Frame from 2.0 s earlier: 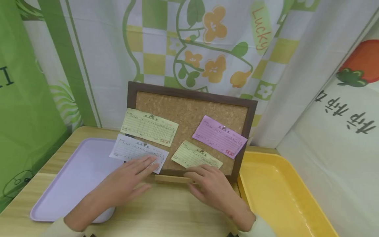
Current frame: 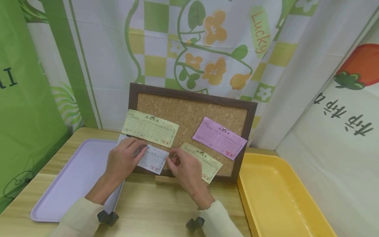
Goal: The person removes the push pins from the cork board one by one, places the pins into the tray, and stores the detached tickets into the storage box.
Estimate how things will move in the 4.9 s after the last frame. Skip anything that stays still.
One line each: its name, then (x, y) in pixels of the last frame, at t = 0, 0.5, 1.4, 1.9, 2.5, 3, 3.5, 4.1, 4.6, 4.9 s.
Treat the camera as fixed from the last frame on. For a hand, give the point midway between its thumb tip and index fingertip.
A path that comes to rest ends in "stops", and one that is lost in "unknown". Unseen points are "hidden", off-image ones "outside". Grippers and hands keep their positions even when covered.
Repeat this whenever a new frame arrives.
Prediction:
left hand: (149, 146) (149, 146) (149, 146) (149, 146) (149, 146) (149, 146) (149, 146) (148, 147) (148, 150) (146, 153)

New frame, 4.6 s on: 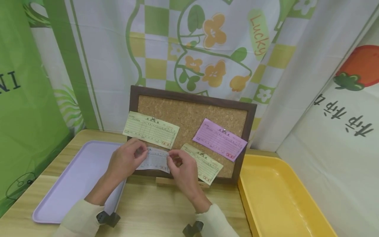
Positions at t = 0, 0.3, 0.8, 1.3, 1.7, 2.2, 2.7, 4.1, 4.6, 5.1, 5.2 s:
white paper ticket: (146, 160) (147, 162) (151, 166) (169, 171) (195, 179) (233, 181) (265, 194) (286, 215) (283, 215) (279, 216) (279, 216)
left hand: (149, 151) (147, 155) (148, 157) (147, 161) (140, 166) (129, 176) (118, 178) (110, 190) (110, 193) (111, 193) (113, 191)
right hand: (171, 156) (170, 158) (175, 160) (193, 163) (219, 169) (254, 173) (279, 182) (304, 210) unknown

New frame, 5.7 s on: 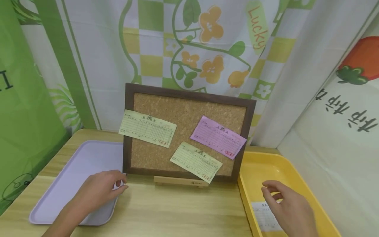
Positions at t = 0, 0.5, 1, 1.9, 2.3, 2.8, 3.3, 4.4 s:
left hand: (130, 185) (154, 182) (171, 174) (197, 161) (202, 155) (204, 154) stops
right hand: (263, 186) (237, 182) (227, 177) (220, 171) (222, 166) stops

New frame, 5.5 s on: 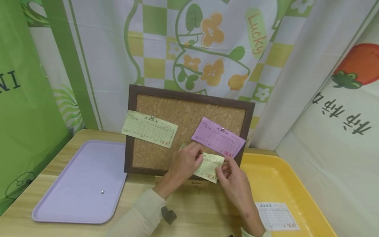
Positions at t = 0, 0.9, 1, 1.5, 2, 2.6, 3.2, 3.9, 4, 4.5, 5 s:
pale yellow paper ticket: (201, 166) (203, 168) (204, 168) (202, 166) (208, 166) (225, 170) (246, 174) (261, 180) (263, 180) (268, 186) (266, 189)
left hand: (203, 154) (205, 158) (204, 159) (201, 159) (192, 162) (175, 162) (152, 166) (136, 166) (134, 166) (120, 171) (113, 174)
right hand: (221, 163) (221, 165) (221, 165) (222, 165) (229, 167) (249, 170) (271, 175) (286, 181) (289, 182) (294, 189) (289, 192)

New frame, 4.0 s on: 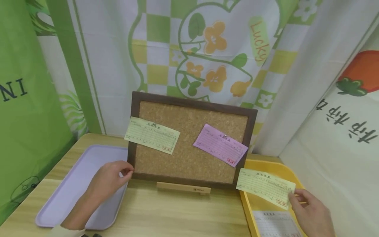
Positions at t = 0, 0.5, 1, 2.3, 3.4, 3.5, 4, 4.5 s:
pale yellow paper ticket: (266, 188) (270, 194) (268, 197) (268, 215) stops
left hand: (136, 171) (122, 176) (116, 178) (110, 183) (128, 171) (131, 171) (139, 164) (146, 156)
right hand: (292, 190) (298, 197) (293, 200) (282, 199) (242, 186) (238, 184) (215, 168) (199, 157)

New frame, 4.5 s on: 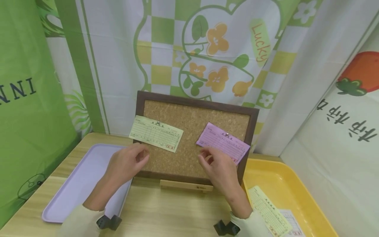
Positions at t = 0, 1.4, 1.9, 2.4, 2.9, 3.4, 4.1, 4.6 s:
pale yellow paper ticket: (156, 134) (156, 134) (160, 137) (159, 137) (159, 137) (159, 137) (158, 139) (160, 143)
left hand: (150, 154) (162, 127) (161, 125) (162, 124) (162, 124) (161, 124) (161, 126) (161, 131)
right hand: (202, 155) (186, 134) (183, 133) (182, 136) (182, 135) (182, 136) (181, 137) (181, 139)

